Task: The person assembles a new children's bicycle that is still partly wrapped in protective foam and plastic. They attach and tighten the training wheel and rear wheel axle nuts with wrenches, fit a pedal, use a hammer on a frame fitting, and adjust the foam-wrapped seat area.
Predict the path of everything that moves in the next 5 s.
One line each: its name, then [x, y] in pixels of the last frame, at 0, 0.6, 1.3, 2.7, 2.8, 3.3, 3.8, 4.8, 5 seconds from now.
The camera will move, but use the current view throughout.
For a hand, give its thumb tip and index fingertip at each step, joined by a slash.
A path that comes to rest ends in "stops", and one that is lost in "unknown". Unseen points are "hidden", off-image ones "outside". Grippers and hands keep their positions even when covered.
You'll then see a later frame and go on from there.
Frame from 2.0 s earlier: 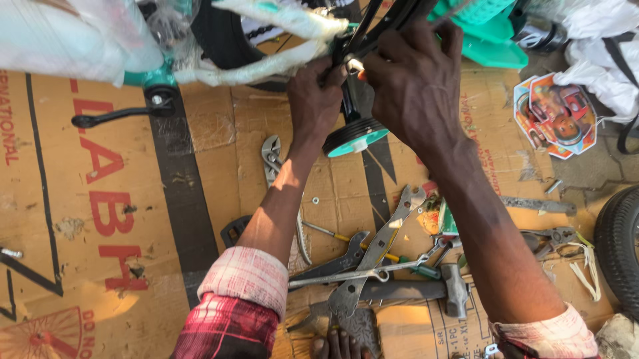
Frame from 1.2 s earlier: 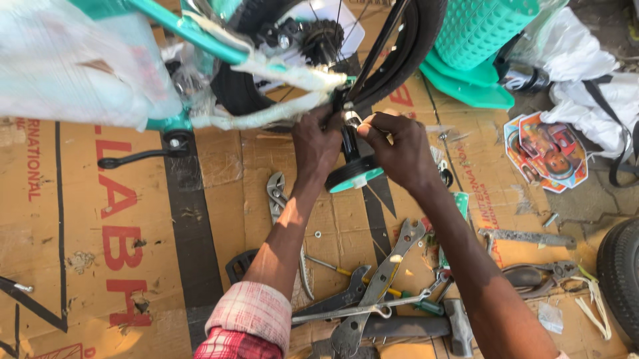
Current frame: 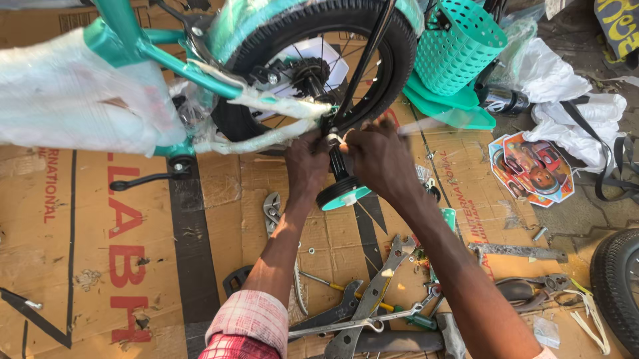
silver offset ring spanner: [401, 130] [376, 154] [405, 109] [373, 155] [386, 159] [375, 155] [375, 153] [410, 106] [375, 155]
right hand: [353, 148]/[351, 144] [343, 145]/[342, 152] [359, 143]/[357, 144] [342, 147]/[334, 147] [346, 154]/[346, 155] [339, 144]/[335, 153] [343, 142]/[338, 149] [365, 146]/[357, 144] [354, 146]/[349, 146]

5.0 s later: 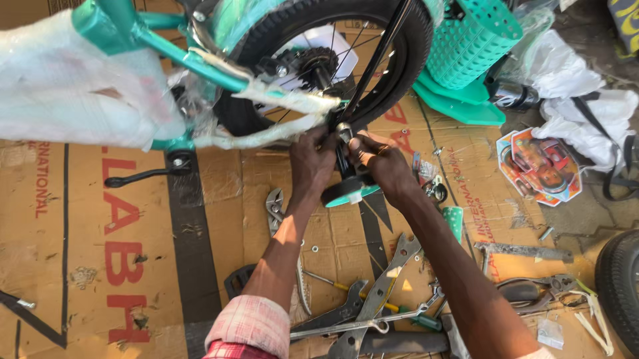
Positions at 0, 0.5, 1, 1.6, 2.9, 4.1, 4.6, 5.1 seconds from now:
silver offset ring spanner: [379, 151] [413, 121] [415, 87] [399, 129] [398, 145] [415, 107] [417, 115] [408, 135]
right hand: [358, 140]/[352, 140] [358, 136]/[356, 130] [366, 138]/[359, 135] [359, 140]/[351, 127] [349, 141]/[353, 136] [370, 139]/[363, 131] [369, 140]/[363, 135] [359, 142]/[355, 143]

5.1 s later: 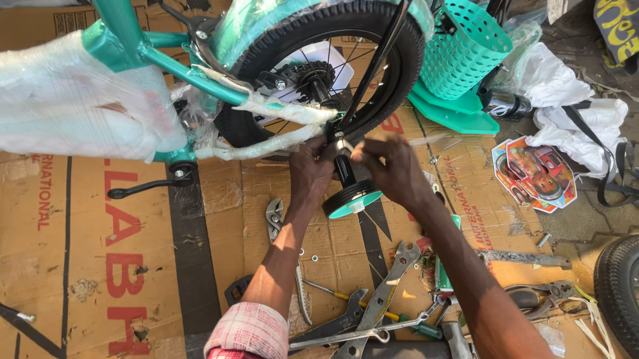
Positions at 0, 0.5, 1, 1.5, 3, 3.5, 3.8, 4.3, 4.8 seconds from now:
silver offset ring spanner: [404, 144] [394, 159] [384, 160] [378, 152] [409, 103] [418, 118] [414, 123] [397, 144] [373, 159]

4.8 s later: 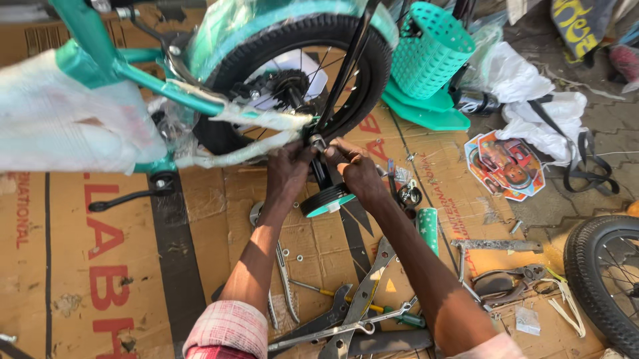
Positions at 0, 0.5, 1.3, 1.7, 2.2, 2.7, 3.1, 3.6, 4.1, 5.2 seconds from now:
silver offset ring spanner: [354, 160] [381, 94] [384, 145] [360, 152] [380, 92] [368, 145] [391, 100] [391, 91] [358, 159] [338, 155]
teal children's bicycle in foam wrap: [185, 97] [185, 97] [185, 97] [185, 97] [185, 97] [185, 97] [185, 97] [179, 93] [181, 97] [172, 102]
left hand: [317, 144]/[314, 142] [298, 143]/[322, 148] [311, 138]/[332, 150] [309, 134]/[339, 163] [307, 137]/[335, 157] [303, 130]/[333, 157] [242, 140]/[235, 137] outside outside/[108, 9] [321, 54]/outside
right hand: [328, 151]/[326, 156] [330, 149]/[324, 134] [340, 159]/[337, 158] [340, 144]/[338, 140] [340, 143]/[332, 135] [330, 144]/[333, 154] [340, 139]/[330, 133] [340, 152]/[364, 133] [334, 164]/[330, 157] [326, 63]/[337, 75]

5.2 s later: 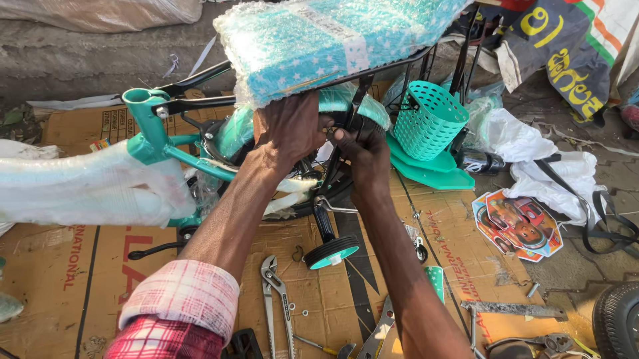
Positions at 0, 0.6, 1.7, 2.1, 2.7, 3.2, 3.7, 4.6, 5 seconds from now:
silver offset ring spanner: [347, 210] [357, 206] [376, 176] [372, 227] [383, 228] [359, 276] stops
three-way socket wrench: [472, 344] [472, 344] [472, 344] [472, 344] [472, 344] [472, 344] [472, 344] [417, 282] [397, 260]
teal children's bicycle in foam wrap: [205, 166] [204, 159] [222, 167] [214, 187] [221, 174] [227, 163] [237, 174] [224, 157] [233, 159]
left hand: [332, 124]/[318, 78] [319, 130]/[317, 95] [186, 116]/[150, 137] [152, 139]/[144, 125] unknown
right hand: [335, 132]/[345, 141] [333, 200]/[335, 194] [416, 154]/[422, 152] [377, 218]/[380, 222] [396, 236]/[369, 230] [383, 309]/[370, 300] outside [508, 288]/[517, 298] [407, 259]/[410, 260]

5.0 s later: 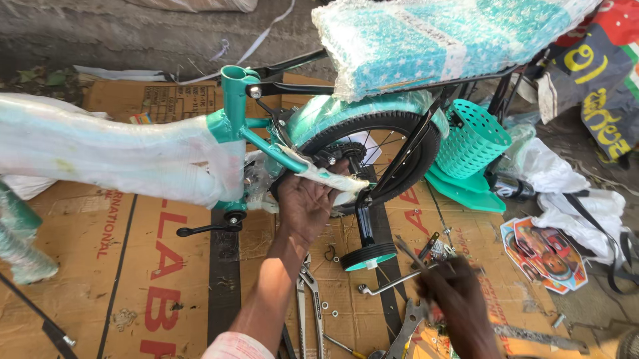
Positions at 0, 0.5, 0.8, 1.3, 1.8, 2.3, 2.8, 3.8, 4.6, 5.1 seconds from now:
three-way socket wrench: [429, 273] [365, 197] [353, 194] [413, 244] [414, 259] [358, 196] [337, 189] [355, 204] [336, 196] [350, 187]
teal children's bicycle in foam wrap: [272, 152] [285, 157] [287, 152] [293, 154] [296, 146] [291, 146] [283, 149] [299, 148] stops
left hand: [299, 160]/[319, 164] [314, 163]/[334, 165] [320, 161]/[337, 159] [320, 160]/[347, 152] [325, 152]/[332, 156] [320, 152]/[325, 160] [311, 160]/[323, 163] [327, 158]/[334, 163] [331, 152]/[333, 163] [332, 159]/[329, 166]
right hand: [429, 274]/[430, 275] [365, 199]/[367, 186] [364, 199]/[364, 182] [411, 245]/[418, 219] [410, 250]/[412, 265] [362, 190]/[370, 188] [356, 201]/[351, 178] [377, 192]/[361, 191] [368, 199]/[364, 182] [353, 171]/[358, 173]

